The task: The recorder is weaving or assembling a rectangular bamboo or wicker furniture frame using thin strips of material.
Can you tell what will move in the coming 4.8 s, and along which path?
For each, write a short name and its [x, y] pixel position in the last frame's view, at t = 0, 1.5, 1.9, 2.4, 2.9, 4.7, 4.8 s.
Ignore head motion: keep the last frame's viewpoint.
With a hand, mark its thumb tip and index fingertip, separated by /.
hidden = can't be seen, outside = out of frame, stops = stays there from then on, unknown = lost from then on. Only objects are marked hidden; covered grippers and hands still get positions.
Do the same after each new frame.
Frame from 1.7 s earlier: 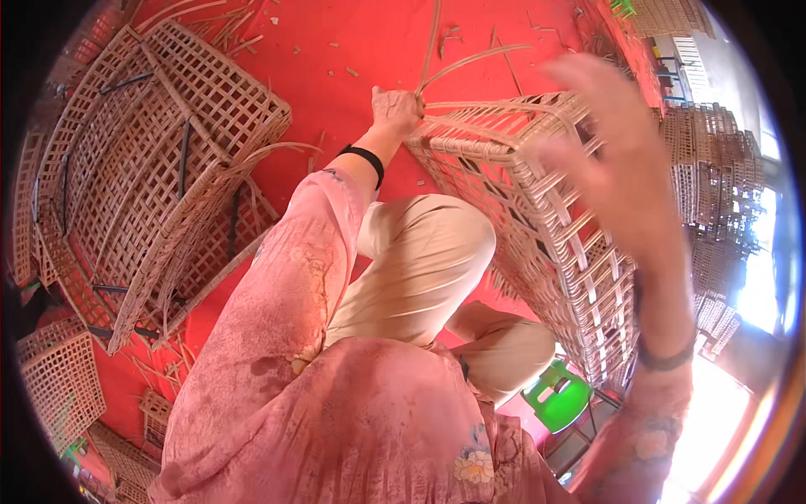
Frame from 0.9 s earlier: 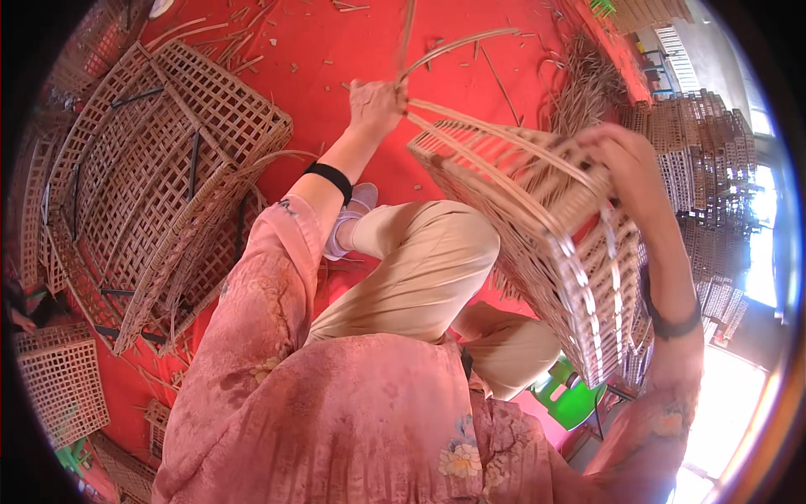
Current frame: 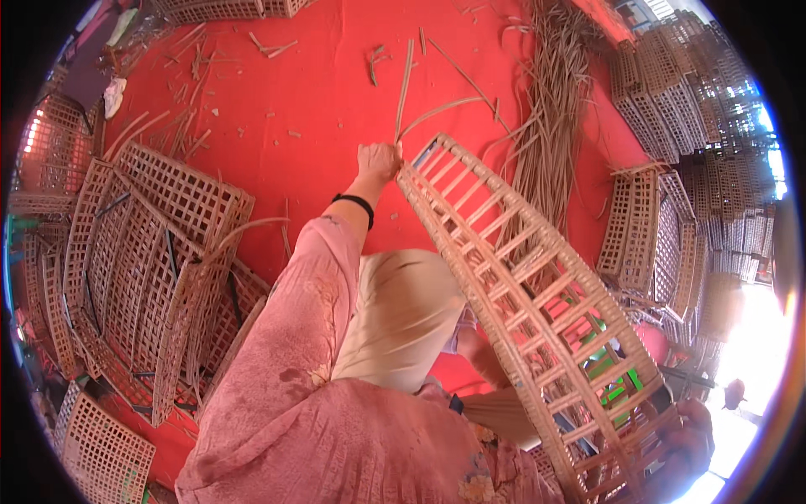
rectangular woven wicker frame: [535, 309] [548, 282] [548, 282] [547, 279] [547, 287] [566, 295] [567, 294]
left hand: [398, 143]/[388, 158] [335, 239]/[339, 200] [326, 231]/[331, 203] [378, 266]/[408, 243] [377, 269]/[405, 256] [488, 312]/[524, 314] [487, 311]/[524, 314]
right hand: [672, 443]/[665, 429] [399, 253]/[399, 238] [390, 257]/[390, 245] [417, 274]/[440, 249] [424, 285]/[432, 285] [522, 344]/[540, 338] [521, 344]/[541, 339]

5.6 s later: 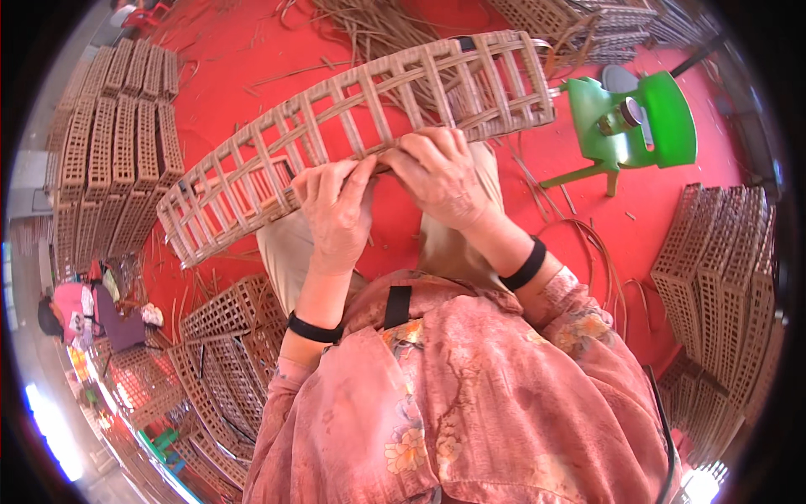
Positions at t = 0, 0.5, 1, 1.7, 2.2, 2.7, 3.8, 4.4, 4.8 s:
rectangular woven wicker frame: [353, 123] [351, 121] [370, 111] [343, 109] [345, 106] [361, 98] [352, 107] [309, 121] [294, 126]
left hand: [368, 181]/[374, 158] [430, 162]/[433, 124] [426, 154]/[429, 128] [429, 148]/[416, 102] [447, 145]/[457, 118] [469, 142]/[471, 99] [498, 136]/[510, 110] [471, 143]/[478, 124] [343, 164]/[334, 140]
right hand: [402, 172]/[389, 153] [476, 138]/[467, 110] [468, 141]/[464, 126] [499, 134]/[499, 90] [500, 135]/[500, 105] [540, 100]/[541, 77] [547, 128]/[541, 133] [497, 132]/[496, 115] [478, 140]/[475, 112]

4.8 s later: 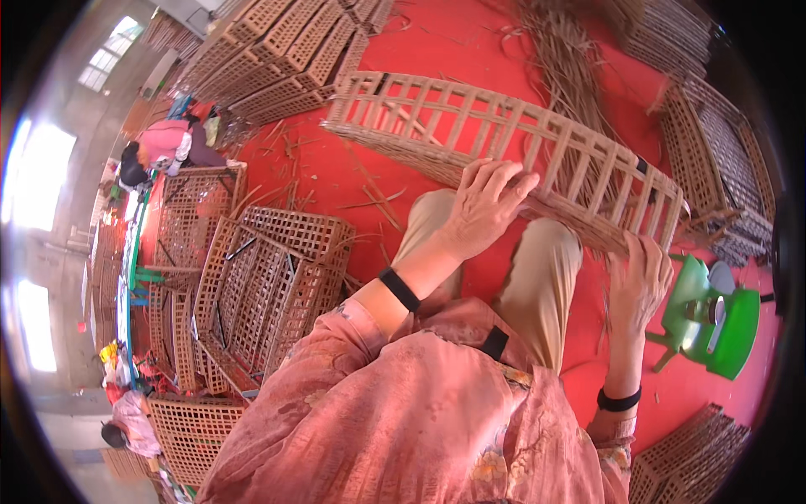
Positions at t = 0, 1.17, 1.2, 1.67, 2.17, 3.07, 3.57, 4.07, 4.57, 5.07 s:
rectangular woven wicker frame: [510, 145] [460, 141] [453, 139] [411, 170] [405, 195] [433, 137] [474, 150] [492, 151] [495, 146] [500, 170]
long thin wicker strip: hidden hidden hidden hidden [552, 203] [613, 342] [583, 366] [586, 322] [610, 268] [550, 281]
left hand: [525, 201]/[536, 180] [430, 190]/[441, 169] [415, 186]/[424, 164] [346, 197]/[349, 173] [319, 192]/[316, 172] [372, 153]/[365, 133] [460, 184]/[452, 162] [485, 188]/[483, 165] [481, 185]/[482, 161] [478, 235]/[488, 218]
right hand: [618, 256]/[631, 235] [584, 192]/[595, 190] [568, 182]/[580, 181] [557, 203]/[550, 204] [571, 249]/[572, 248] [602, 447]/[603, 444] [568, 490]/[562, 488] [564, 350]/[562, 332] [595, 266]/[593, 256] [520, 285]/[516, 275]

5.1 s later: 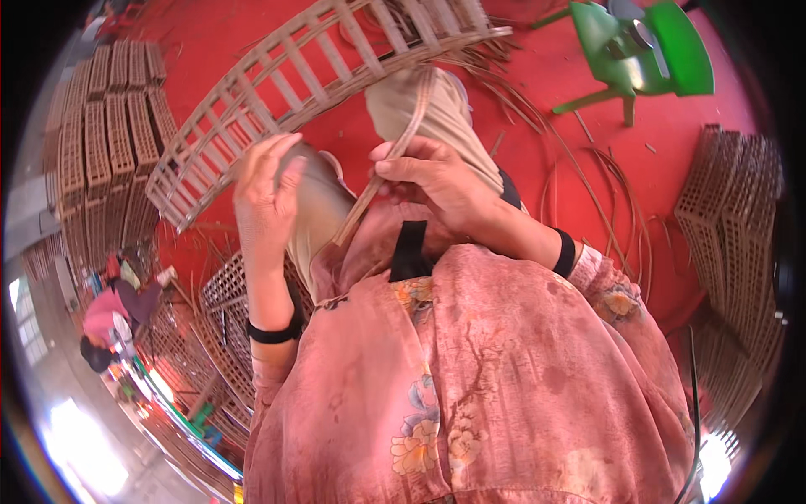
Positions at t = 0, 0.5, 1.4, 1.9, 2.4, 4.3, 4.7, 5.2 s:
long thin wicker strip: [409, 132] [376, 143] [351, 148] [427, 149] [576, 124] [463, 9] [454, 9] [462, 5]
left hand: [307, 161]/[303, 138] [318, 225]/[327, 228] [295, 225]/[304, 230] [359, 182]/[365, 189] [404, 140]/[403, 144] [384, 41]/[372, 19] [375, 46]/[364, 25] [343, 62]/[339, 49]
right hand: [380, 165]/[372, 159] [385, 192]/[380, 181] [490, 116]/[489, 119] [438, 157]/[433, 111] [618, 79]/[610, 55] outside outside/[487, 2] outside/[505, 5]

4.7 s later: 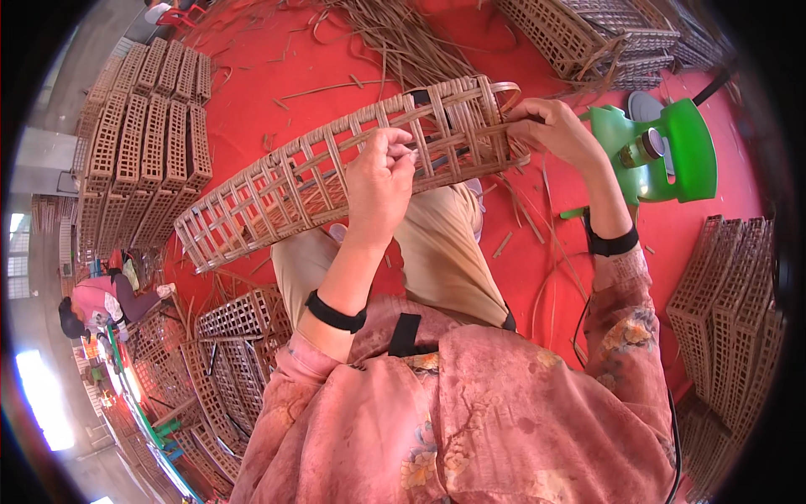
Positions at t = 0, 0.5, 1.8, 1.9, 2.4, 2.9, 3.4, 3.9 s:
rectangular woven wicker frame: [346, 170] [347, 166] [337, 173] [336, 172] [322, 174] [322, 174] [322, 174] [310, 179]
long thin wicker strip: [485, 131] [492, 128] [447, 140] [450, 139] [389, 157] [187, 289] [333, 220] [338, 211]
left hand: [409, 157]/[402, 136] [378, 167]/[377, 154] [324, 183]/[315, 170] [323, 184]/[314, 172] [228, 236]/[222, 231] [136, 349]/[127, 349] [289, 207]/[286, 201] [299, 207]/[295, 197]
right hand: [516, 122]/[516, 124] [532, 123]/[531, 127] [531, 115]/[534, 121] [528, 118]/[531, 123] [603, 126]/[598, 123] [231, 272]/[219, 252] [375, 244]/[377, 242] [375, 221]/[382, 221]

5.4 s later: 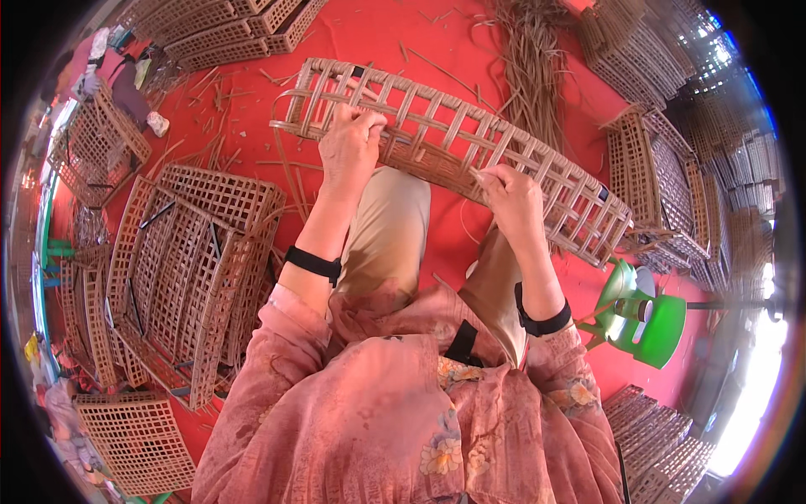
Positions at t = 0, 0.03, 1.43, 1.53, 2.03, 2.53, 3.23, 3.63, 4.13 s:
rectangular woven wicker frame: [453, 141] [452, 141] [428, 143] [428, 143] [421, 136] stops
long thin wicker strip: [431, 150] [430, 150] [287, 130] [331, 131] [365, 144] [362, 139] [343, 129] stops
left hand: [380, 127]/[379, 120] [379, 127]/[378, 119] [224, 107]/[218, 101] [294, 107]/[289, 100] [348, 132]/[354, 125] [334, 127]/[336, 111] [309, 115]/[288, 109] [310, 111]/[288, 110] [326, 111]/[292, 114]
right hand: [482, 174]/[483, 176] [479, 172]/[482, 174] [335, 164]/[340, 158] [364, 166]/[371, 163] [377, 167]/[385, 171] [386, 157]/[391, 162] [370, 142]/[375, 146] [368, 135]/[374, 138] [359, 132]/[368, 138]

